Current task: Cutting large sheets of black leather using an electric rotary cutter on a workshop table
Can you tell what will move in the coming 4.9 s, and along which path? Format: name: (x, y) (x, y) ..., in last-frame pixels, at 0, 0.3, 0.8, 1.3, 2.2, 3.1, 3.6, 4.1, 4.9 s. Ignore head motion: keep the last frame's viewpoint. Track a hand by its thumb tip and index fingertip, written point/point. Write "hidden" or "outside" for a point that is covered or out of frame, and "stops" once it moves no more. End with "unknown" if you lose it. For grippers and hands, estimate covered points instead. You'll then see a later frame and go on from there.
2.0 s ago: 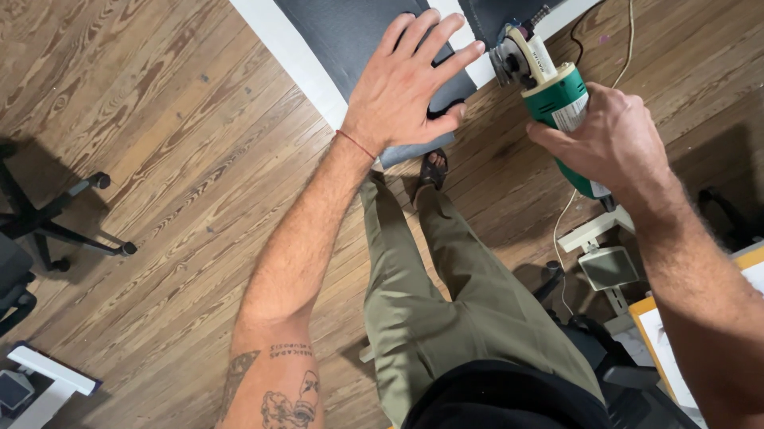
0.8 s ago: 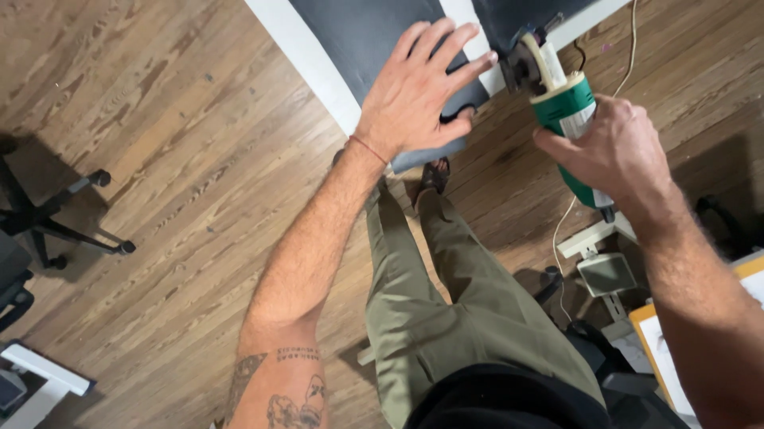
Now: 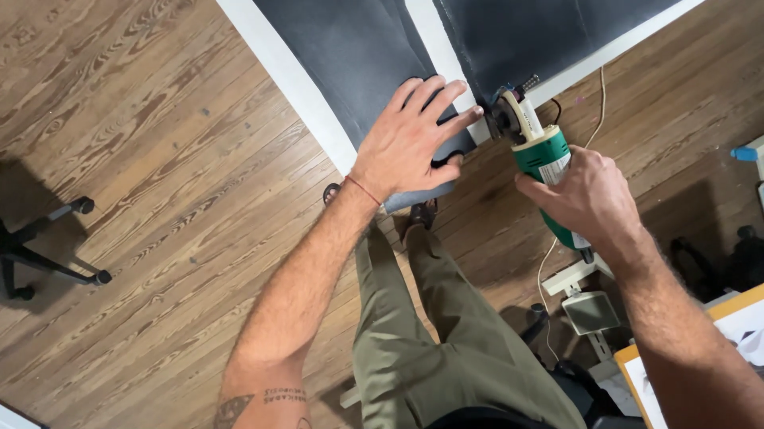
green electric rotary cutter: (543, 160) (546, 157) (545, 155) (542, 150) (539, 141) (532, 123) (526, 109) (522, 96) (512, 71)
right hand: (523, 179)/(553, 187) (525, 176)/(554, 182) (524, 174)/(558, 187) (521, 169)/(558, 186) (515, 159)/(559, 181) (511, 144)/(547, 161) (510, 135)/(549, 151) (504, 122)/(548, 138) (490, 101)/(539, 117)

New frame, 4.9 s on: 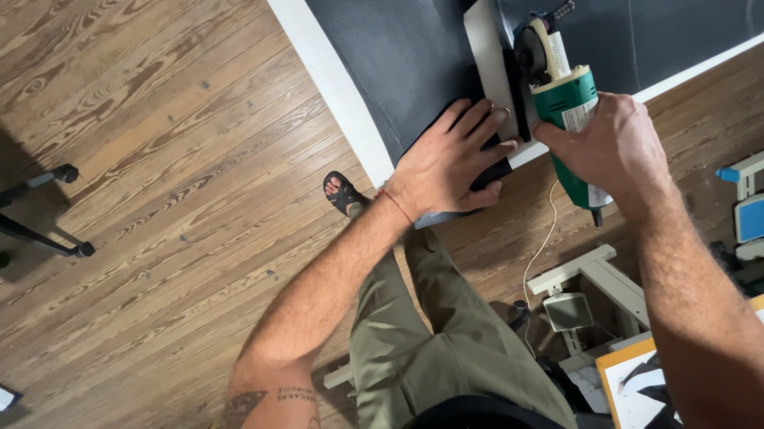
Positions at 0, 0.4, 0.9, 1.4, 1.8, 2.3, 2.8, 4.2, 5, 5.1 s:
green electric rotary cutter: (566, 102) (562, 93) (557, 79) (553, 63) (551, 47) (553, 84) (555, 74) (555, 50) (549, 37) (548, 34)
stack of black leather strips: (406, 72) (406, 72) (406, 72) (406, 72) (406, 72) (369, 55) (355, 61) (354, 50) stops
left hand: (502, 185)/(515, 142) (500, 187)/(514, 143) (501, 190)/(516, 141) (501, 189)/(517, 140) (500, 188)/(517, 141) (485, 183)/(501, 140) (488, 116)/(492, 53) (496, 137)/(502, 89) stops
right hand: (536, 128)/(587, 152) (532, 119)/(591, 142) (530, 105)/(581, 130) (523, 89)/(585, 113) (525, 76)/(582, 94) (526, 106)/(563, 129) (532, 97)/(566, 109) (531, 76)/(570, 97) (521, 66)/(568, 87) (521, 65)/(573, 84)

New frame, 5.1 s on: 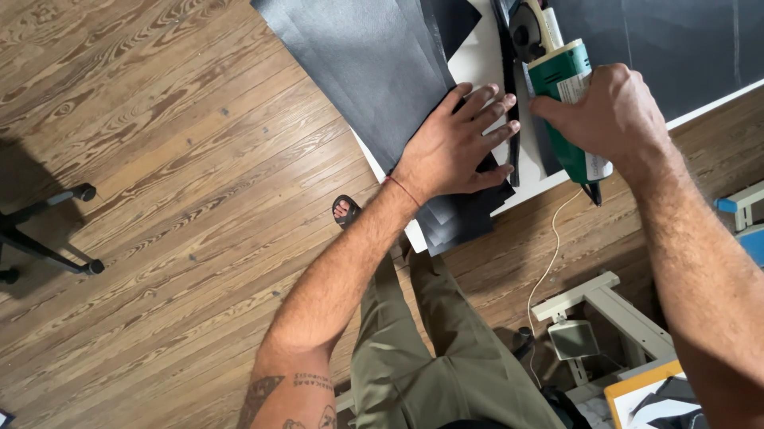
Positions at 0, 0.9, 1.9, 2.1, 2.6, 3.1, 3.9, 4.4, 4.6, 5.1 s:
green electric rotary cutter: (561, 79) (556, 49) (551, 16) (549, 9) outside (544, 20) (553, 0) outside outside outside
thin black leather offcut: (509, 81) (509, 81) (509, 81) (509, 81) (509, 81) (509, 81) (488, 60) (473, 87) stops
left hand: (515, 166)/(516, 124) (514, 170)/(517, 124) (515, 172)/(515, 125) (514, 170)/(514, 124) (513, 171)/(514, 124) (515, 173)/(516, 124) (520, 172)/(520, 112) (513, 209)/(503, 127) (521, 136)/(473, 151) (556, 157)/(529, 84)
right hand: (536, 104)/(585, 124) (529, 78)/(586, 93) (525, 45)/(563, 63) (522, 37)/(567, 48) (513, 18)/(570, 13) outside outside (732, 296)/(738, 279) outside outside

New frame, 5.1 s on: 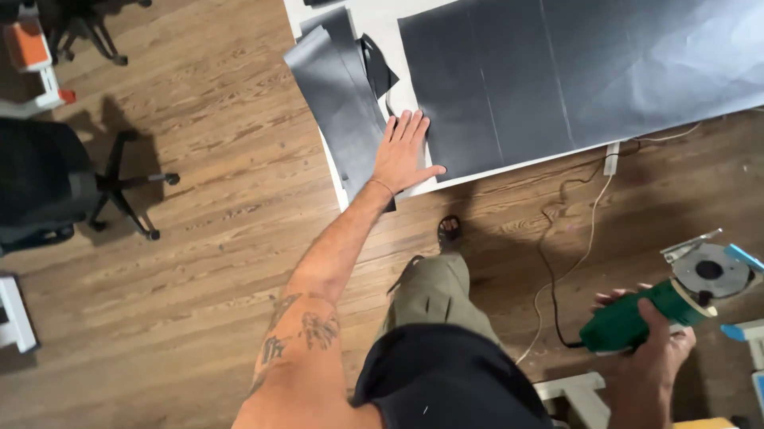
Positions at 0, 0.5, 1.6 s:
green electric rotary cutter: (668, 302) (698, 233) (580, 219)
left hand: (446, 170)/(426, 119) (450, 181)/(434, 162) (458, 141)/(441, 112)
right hand: (637, 304)/(641, 293) (687, 250)/(659, 221) (561, 245)/(568, 232)

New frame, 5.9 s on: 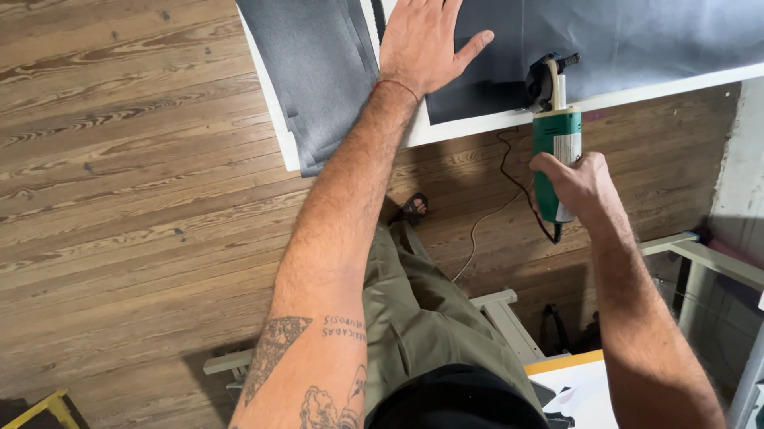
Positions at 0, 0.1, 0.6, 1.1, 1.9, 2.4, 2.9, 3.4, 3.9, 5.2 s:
green electric rotary cutter: (557, 137) (557, 135) (559, 122) (558, 106) (555, 81) (555, 68) (557, 49) (559, 32) (559, 12) outside
right hand: (536, 162)/(539, 184) (536, 160)/(538, 184) (537, 150)/(540, 170) (536, 138)/(537, 160) (531, 113)/(535, 139) (531, 100)/(535, 124) (531, 85)/(537, 103) (533, 69)/(540, 87) (533, 51)/(540, 72) outside/(536, 29)

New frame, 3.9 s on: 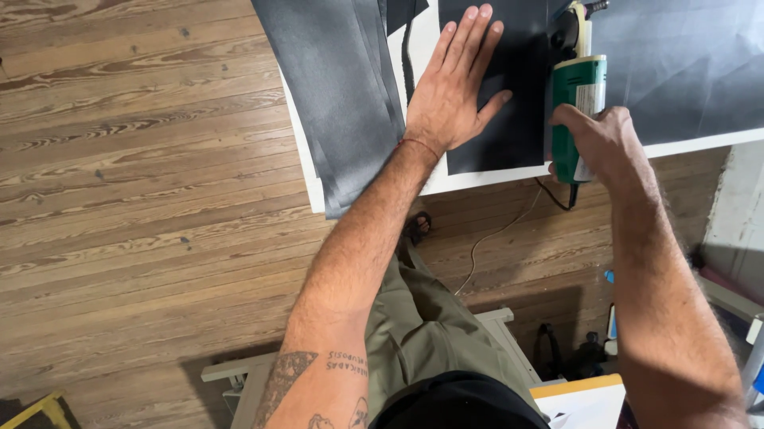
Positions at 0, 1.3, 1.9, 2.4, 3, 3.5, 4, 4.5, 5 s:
green electric rotary cutter: (579, 86) (586, 38) (588, 15) outside outside outside outside outside (642, 221)
single wide black leather strip: (509, 66) (509, 66) (509, 66) (509, 66) (509, 66) (509, 66) (509, 66) (491, 9) (482, 37)
left hand: (513, 92)/(497, 23) (512, 90)/(498, 24) (512, 91)/(498, 24) (511, 91)/(498, 25) (513, 91)/(499, 24) (512, 89)/(499, 24) (511, 89)/(499, 24) (497, 99)/(491, 24) (567, 123)/(557, 53)
right hand: (554, 119)/(558, 135) (559, 74)/(558, 100) (562, 52)/(559, 78) (562, 27)/(563, 53) (565, 3)/(569, 26) outside/(570, 3) outside (642, 23)/(629, 24) (625, 246)/(631, 254)

